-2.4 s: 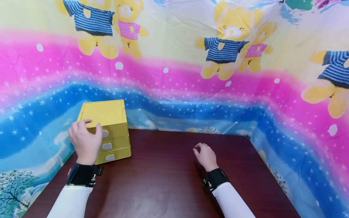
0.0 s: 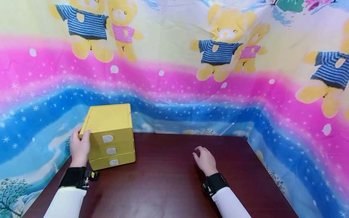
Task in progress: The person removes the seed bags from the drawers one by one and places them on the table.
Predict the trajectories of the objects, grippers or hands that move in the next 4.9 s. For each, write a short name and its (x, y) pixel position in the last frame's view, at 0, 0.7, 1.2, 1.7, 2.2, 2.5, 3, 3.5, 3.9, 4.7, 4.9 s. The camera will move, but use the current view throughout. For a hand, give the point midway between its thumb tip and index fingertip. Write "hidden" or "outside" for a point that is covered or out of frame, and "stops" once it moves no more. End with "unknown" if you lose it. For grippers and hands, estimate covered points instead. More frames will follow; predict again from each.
yellow three-drawer cabinet: (109, 135) (120, 135) (130, 135) (140, 135) (148, 136) (152, 136) (158, 137) (164, 138) (168, 138) (172, 139) (169, 134)
yellow drawer with white handle: (107, 137) (119, 138) (129, 138) (138, 139) (146, 139) (150, 140) (156, 140) (161, 140) (166, 141) (170, 141) (169, 141)
left hand: (83, 128) (97, 128) (107, 127) (119, 127) (127, 127) (132, 127) (138, 127) (144, 128) (149, 128) stops

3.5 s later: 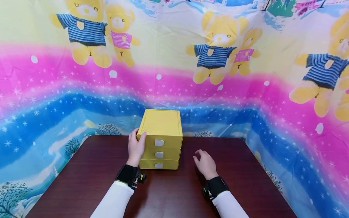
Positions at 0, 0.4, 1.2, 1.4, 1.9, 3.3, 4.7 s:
yellow drawer with white handle: (159, 142) (164, 142) (168, 142) (167, 142) (167, 142) (166, 142) (167, 151)
left hand: (142, 130) (147, 130) (150, 130) (149, 131) stops
right hand: (195, 156) (195, 156) (194, 153) (193, 150) (187, 144) (169, 145) (168, 158)

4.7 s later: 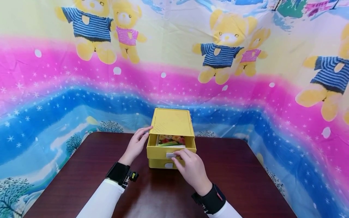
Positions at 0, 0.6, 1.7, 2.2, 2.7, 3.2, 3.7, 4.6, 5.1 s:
yellow drawer with white handle: (171, 151) (171, 154) (172, 159) (172, 161) stops
seed bag with colorful roses: (171, 141) (171, 141) (171, 141) (171, 141) (171, 141) (171, 141) (171, 141) (171, 141) (169, 148)
right hand: (173, 158) (173, 162) (173, 169) (173, 170) (173, 172) (174, 170) (180, 163) (186, 152) (179, 159)

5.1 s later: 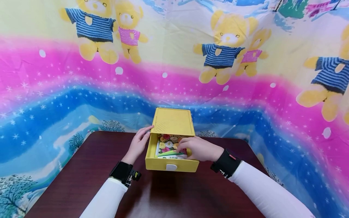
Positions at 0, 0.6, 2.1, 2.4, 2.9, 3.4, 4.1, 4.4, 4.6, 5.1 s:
seed bag with colorful roses: (170, 147) (170, 147) (169, 145) (169, 142) (170, 136) (175, 134) (192, 119) (203, 112) (209, 111) (213, 114)
right hand: (180, 158) (179, 159) (179, 153) (179, 147) (181, 140) (186, 133) (208, 117) (220, 112) (225, 112) (229, 116)

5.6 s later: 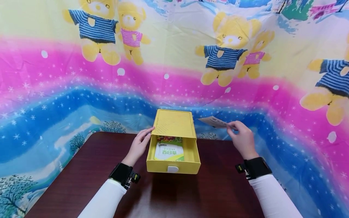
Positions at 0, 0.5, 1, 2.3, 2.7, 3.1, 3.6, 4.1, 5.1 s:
seed bag with colorful roses: (214, 122) (209, 136) (204, 145) (203, 156) (202, 156) (201, 156) (200, 155) (200, 154) (200, 164)
right hand: (228, 126) (220, 140) (215, 150) (209, 165) (207, 166) (205, 166) (204, 166) (204, 167) (203, 157)

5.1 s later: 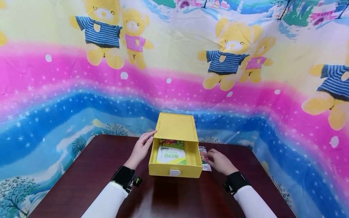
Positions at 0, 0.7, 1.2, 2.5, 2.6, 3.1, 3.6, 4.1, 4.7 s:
right hand: (205, 161) (202, 143) (193, 146) (177, 165) (177, 165) (176, 166) (179, 160) (182, 156) (185, 154)

